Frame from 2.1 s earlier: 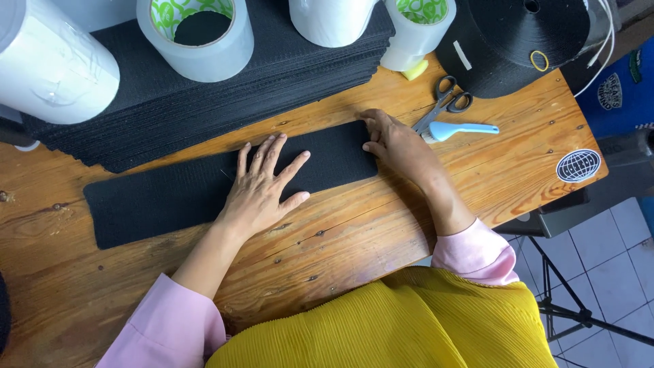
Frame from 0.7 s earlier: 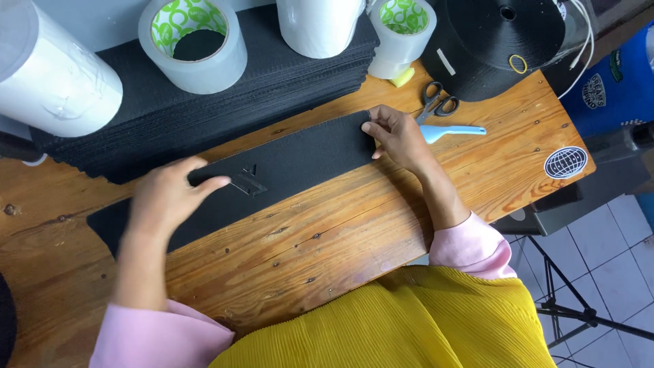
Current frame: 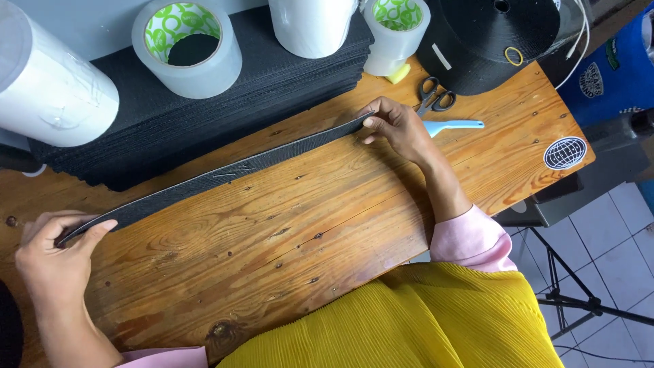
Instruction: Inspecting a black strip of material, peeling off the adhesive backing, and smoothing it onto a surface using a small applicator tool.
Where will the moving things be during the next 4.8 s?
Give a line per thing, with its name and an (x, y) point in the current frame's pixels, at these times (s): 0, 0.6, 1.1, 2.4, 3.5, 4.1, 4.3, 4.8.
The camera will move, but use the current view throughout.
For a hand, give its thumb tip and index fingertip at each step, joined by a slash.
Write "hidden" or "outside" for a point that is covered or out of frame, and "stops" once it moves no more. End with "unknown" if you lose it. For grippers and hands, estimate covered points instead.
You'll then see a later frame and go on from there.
black strip with embossed logo: (225, 175) (228, 166) (229, 166) (230, 167) (234, 165) (260, 152) (263, 150) (261, 147)
left hand: (111, 220)/(93, 218) (95, 214)/(78, 211) (94, 213)/(75, 216) (94, 216)/(74, 212) (97, 215)/(78, 211) (125, 206)/(111, 206) stops
right hand: (363, 120)/(359, 118) (369, 112)/(368, 111) (369, 112)/(374, 113) (370, 113)/(375, 118) (371, 110)/(376, 115) (391, 95)/(400, 94) stops

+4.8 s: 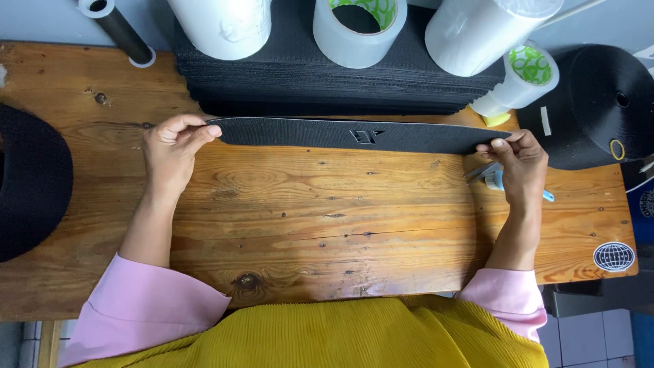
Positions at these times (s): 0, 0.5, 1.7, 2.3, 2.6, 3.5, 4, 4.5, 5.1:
left hand: (219, 130)/(208, 126) (219, 127)/(214, 125) (227, 134)/(214, 139) (223, 135)/(208, 134) (214, 125)/(186, 141) (215, 123)/(205, 137) (215, 119)/(211, 123) (213, 114)/(211, 122) (213, 114)/(212, 118)
right hand: (493, 139)/(505, 144) (494, 140)/(504, 143) (496, 143)/(505, 143) (494, 143)/(499, 142) (501, 142)/(489, 145) (500, 140)/(495, 147) stops

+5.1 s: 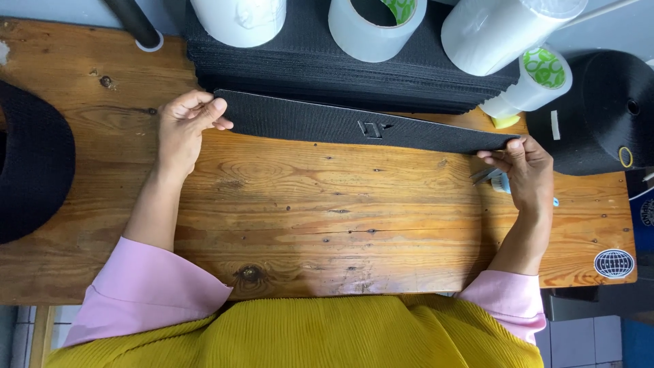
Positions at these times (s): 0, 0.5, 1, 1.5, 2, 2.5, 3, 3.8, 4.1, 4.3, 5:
black strip with embossed logo: (370, 128) (370, 127) (362, 127) (352, 127) (350, 128) (352, 126) (371, 127) (376, 127) stops
left hand: (223, 103)/(222, 107) (223, 102)/(218, 99) (217, 101)/(211, 95) (203, 101)/(198, 96) (199, 101)/(192, 100) (201, 102)/(196, 96) (224, 108)/(223, 104) (232, 113)/(231, 111) stops
right hand: (513, 139)/(506, 149) (512, 141)/(505, 148) (502, 143)/(502, 153) (494, 143)/(500, 145) (493, 144)/(498, 148) (490, 141)/(493, 148) (502, 133)/(505, 140) (509, 132)/(510, 140) stops

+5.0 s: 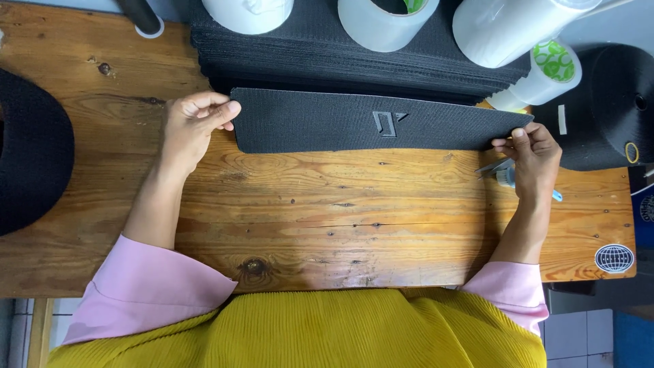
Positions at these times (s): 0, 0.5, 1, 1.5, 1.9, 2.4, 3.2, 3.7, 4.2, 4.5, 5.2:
black strip with embossed logo: (384, 123) (383, 124) (361, 123) (319, 125) (302, 125) (308, 135) (309, 138) (307, 139) (309, 138) (309, 139) (302, 149)
left hand: (238, 107)/(237, 105) (237, 105)/(235, 107) (213, 96)/(209, 96) (167, 83)/(162, 79) (151, 85)/(146, 80) (163, 97)/(159, 91) (164, 101)/(160, 97) (164, 103)/(157, 97) (163, 101)/(160, 98) (164, 103)/(160, 99) (338, 125)/(346, 109)
right hand: (516, 126)/(517, 135) (516, 128)/(520, 138) (503, 133)/(504, 138) (469, 144)/(474, 157) (453, 148)/(458, 157) (452, 147)/(454, 158) (452, 150)/(452, 158) (449, 152)/(452, 158) (453, 148)/(453, 160) (452, 148)/(454, 159) (438, 152)/(437, 154)

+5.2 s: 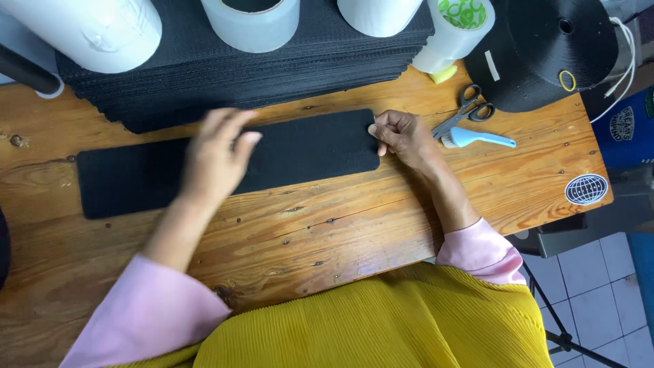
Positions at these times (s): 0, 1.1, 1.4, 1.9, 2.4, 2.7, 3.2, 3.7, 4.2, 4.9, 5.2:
left hand: (255, 132)/(255, 113) (358, 114)/(360, 110) (359, 116)/(360, 113) (360, 116)/(362, 110) (355, 109)/(354, 104) (351, 108)/(352, 101) (351, 108)/(351, 103) stops
right hand: (369, 130)/(369, 133) (361, 135)/(359, 136) (363, 134)/(361, 136) (365, 133)/(361, 135) (364, 147)/(365, 149) (364, 146)/(366, 152) (360, 150)/(364, 153) (360, 149)/(366, 152) (362, 149)/(366, 155) (362, 150)/(366, 154) (363, 158)/(369, 162)

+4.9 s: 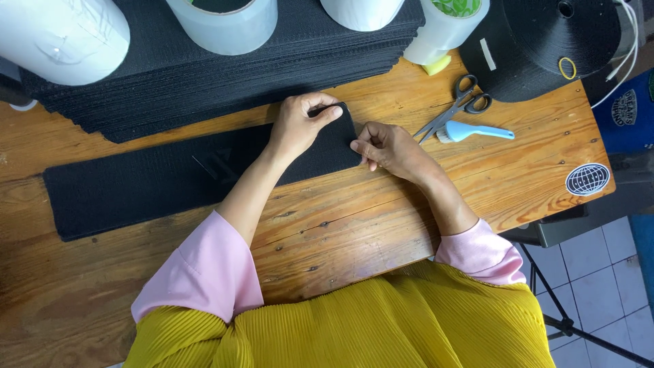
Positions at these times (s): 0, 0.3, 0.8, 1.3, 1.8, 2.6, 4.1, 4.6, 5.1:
black strip with embossed logo: (205, 171) (206, 168) (211, 170) (211, 170) (211, 171) (210, 171) (205, 168) (191, 164) (190, 163)
left hand: (341, 106)/(342, 103) (342, 110)/(342, 106) (351, 117)/(351, 112) (350, 111)/(353, 113) (353, 114)/(354, 106) (352, 115)/(357, 110) (339, 117)/(333, 116) (325, 111)/(319, 113) (322, 111)/(315, 110)
right hand: (354, 149)/(358, 153) (355, 158)/(361, 162) (352, 138)/(361, 147) (353, 139)/(362, 148) (353, 137)/(364, 147) (352, 136)/(362, 147) (350, 136)/(361, 146) (349, 138)/(347, 150) (340, 151)/(344, 160)

